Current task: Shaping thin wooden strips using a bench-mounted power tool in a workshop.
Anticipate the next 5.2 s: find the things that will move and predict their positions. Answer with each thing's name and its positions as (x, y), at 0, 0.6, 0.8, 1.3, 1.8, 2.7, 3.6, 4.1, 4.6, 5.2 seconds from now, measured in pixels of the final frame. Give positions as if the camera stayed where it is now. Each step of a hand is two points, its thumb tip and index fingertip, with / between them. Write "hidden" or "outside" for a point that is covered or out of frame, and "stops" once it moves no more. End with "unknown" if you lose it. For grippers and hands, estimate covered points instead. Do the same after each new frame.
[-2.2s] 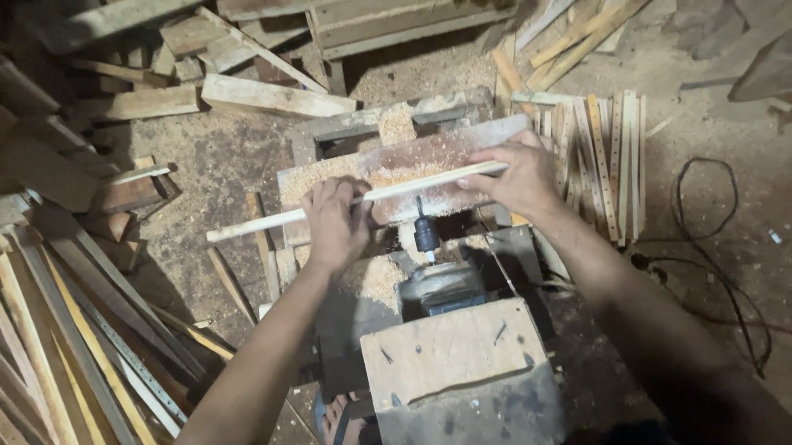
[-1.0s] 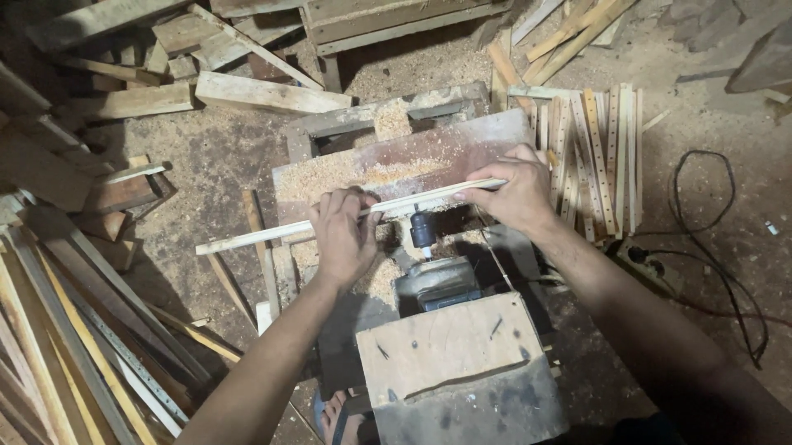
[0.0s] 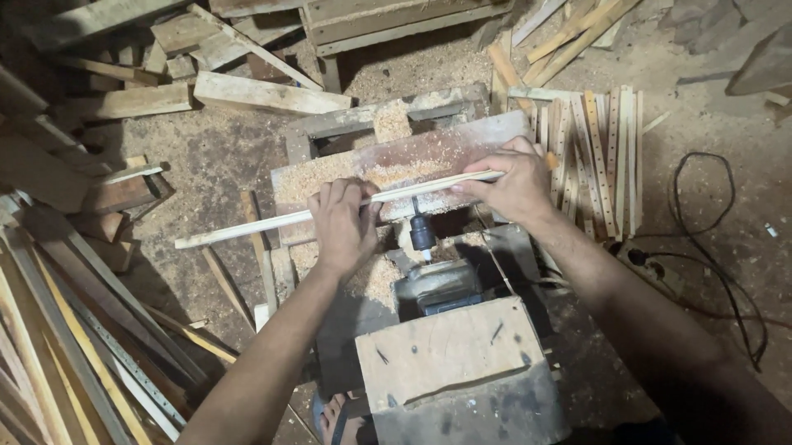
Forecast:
pale thin wooden strip: (339, 208) (342, 217) (336, 205) (335, 201) (332, 201) (332, 216) (321, 208) (320, 215) (320, 223) (304, 215)
left hand: (378, 209)/(370, 203) (380, 215)/(375, 211) (376, 202)/(371, 197) (367, 205)/(361, 196) (390, 202)/(383, 191) (393, 208)/(388, 205) (391, 205)/(385, 195) (391, 204)/(388, 201) (392, 213)/(388, 209) (384, 207)/(383, 194)
right hand: (463, 189)/(470, 175) (465, 195)/(473, 179) (462, 185)/(467, 168) (465, 181)/(470, 167) (462, 185)/(467, 171) (462, 193)/(466, 180) (459, 185)/(461, 171) (457, 190)/(461, 176) (458, 197)/(460, 183) (453, 188)/(453, 172)

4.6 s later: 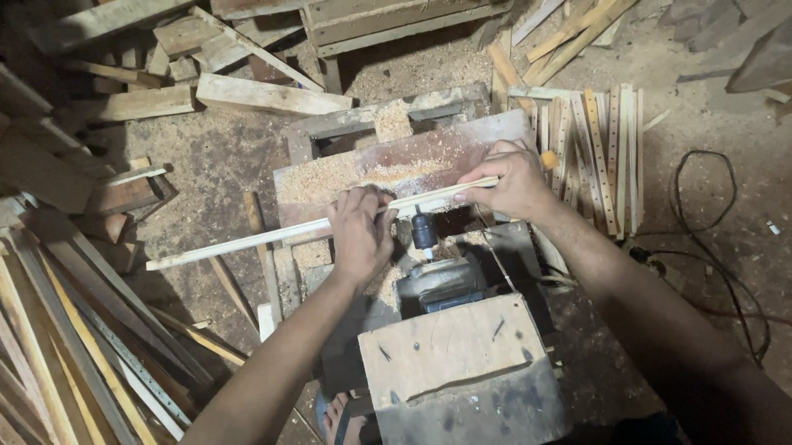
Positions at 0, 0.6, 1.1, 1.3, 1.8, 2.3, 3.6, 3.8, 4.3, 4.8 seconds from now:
pale thin wooden strip: (323, 224) (308, 215) (306, 218) (307, 220) (306, 226) (291, 217) (285, 225) (277, 224) stops
left hand: (394, 213)/(391, 209) (387, 207)/(385, 195) (394, 204)/(391, 198) (396, 206)/(392, 202) (395, 210)/(393, 207) (391, 205)/(389, 192) (391, 204)/(388, 196) (392, 206)/(392, 193) (389, 207)/(386, 201) (391, 211)/(386, 206)
right hand: (460, 196)/(462, 183) (454, 188)/(455, 172) (456, 189)/(457, 174) (456, 192)/(457, 179) (457, 198)/(457, 185) (453, 187)/(452, 173) (451, 188)/(449, 172) (443, 190)/(443, 176) (439, 192)/(439, 180) (440, 196)/(440, 185)

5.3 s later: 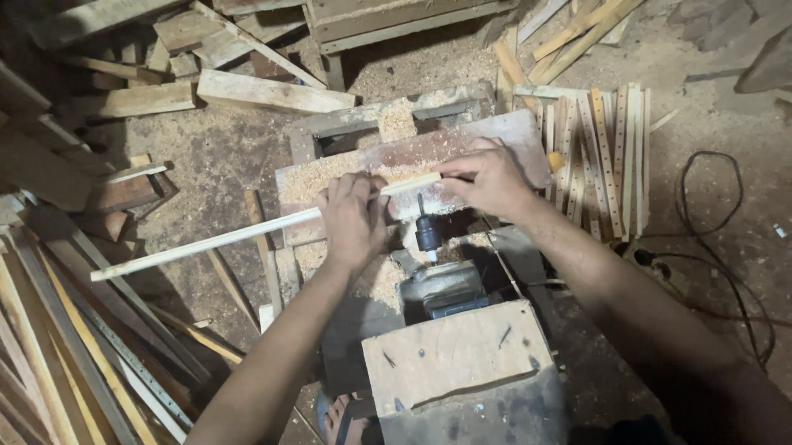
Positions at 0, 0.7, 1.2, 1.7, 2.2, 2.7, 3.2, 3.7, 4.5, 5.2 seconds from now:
pale thin wooden strip: (267, 226) (258, 232) (259, 234) (260, 233) (291, 163) (576, 89) (558, 155) hidden hidden hidden
greyish thin wooden strip: (77, 339) (77, 339) (77, 339) (77, 339) (77, 339) (77, 339) (77, 339) (77, 339) (77, 339) (128, 344)
left hand: (387, 201)/(383, 194) (392, 204)/(391, 200) (393, 210)/(390, 205) (394, 201)/(393, 196) (372, 196)/(375, 168) (545, 196)/(556, 146) (605, 197)/(608, 152) (311, 210)/(289, 167) (102, 414)/(73, 431) (105, 403)/(111, 405)
right hand: (445, 186)/(442, 171) (434, 192)/(435, 183) (434, 196)/(437, 188) (437, 190)/(437, 184) (456, 186)/(449, 171) (604, 203)/(609, 198) (593, 212)/(590, 215) (525, 191)/(517, 160) (90, 411)/(81, 393) (136, 376)/(125, 373)

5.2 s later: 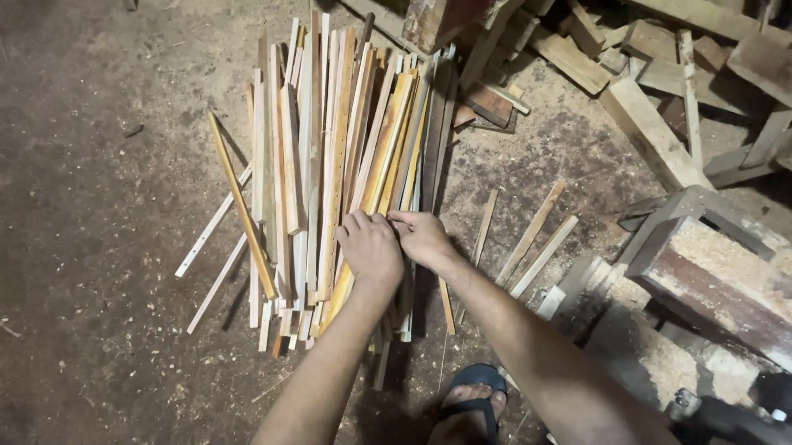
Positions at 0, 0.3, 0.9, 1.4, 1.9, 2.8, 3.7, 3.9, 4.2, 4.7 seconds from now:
greyish thin wooden strip: (403, 198) (407, 196) (413, 197) (439, 202) (672, 210) outside outside outside outside outside
left hand: (381, 225)/(376, 228) (384, 225)/(379, 232) (404, 231)/(398, 235) (424, 247)/(418, 231) (570, 228)/(558, 224) (752, 305)/(747, 292) (746, 329)/(759, 325) (757, 339)/(767, 331) (761, 343)/(770, 336) (773, 351)/(780, 343)
right hand: (394, 224)/(386, 213) (397, 223)/(394, 219) (398, 223)/(397, 225) (422, 208)/(427, 220) (611, 228)/(623, 215) outside outside outside outside outside

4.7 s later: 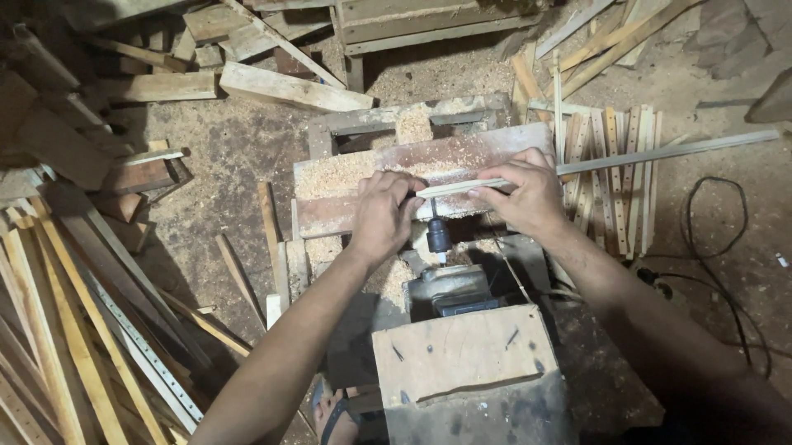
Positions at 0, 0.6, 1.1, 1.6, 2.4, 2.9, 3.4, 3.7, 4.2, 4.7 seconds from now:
greyish thin wooden strip: (594, 164) (595, 171) (598, 172) (597, 174) (595, 173) (575, 168) (578, 174) stops
left hand: (421, 203)/(420, 194) (420, 206)/(419, 197) (420, 207)/(417, 201) (422, 209)/(417, 202) (420, 208)/(417, 203) (403, 207)/(399, 200) (402, 209)/(398, 203) (402, 211)/(398, 205) stops

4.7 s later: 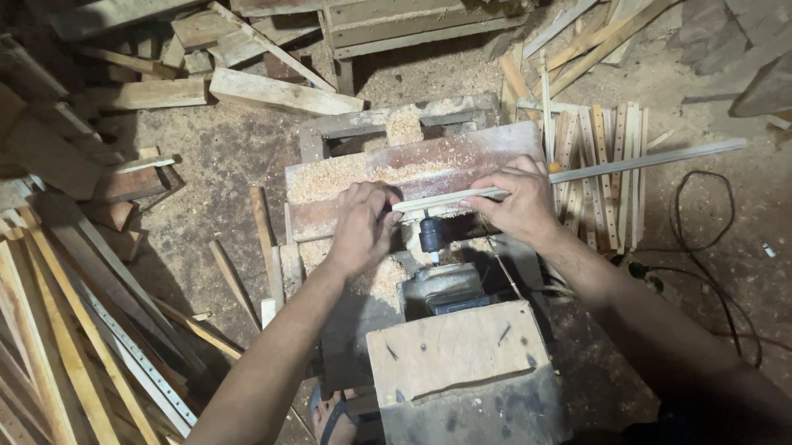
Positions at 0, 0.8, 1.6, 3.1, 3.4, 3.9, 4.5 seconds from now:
greyish thin wooden strip: (566, 176) (548, 171) (548, 175) (537, 174) (535, 174) (535, 178) (516, 173)
left hand: (398, 217)/(394, 210) (389, 212)/(385, 205) (391, 215)/(385, 207) (388, 215)/(385, 207) (388, 214)/(384, 207) (389, 216)/(385, 209) (373, 211)/(368, 204)
right hand: (469, 203)/(477, 191) (476, 196)/(485, 183) (474, 197)/(484, 185) (470, 196)/(480, 183) (472, 197)/(480, 184) (471, 199)/(480, 187) (479, 192)/(487, 177)

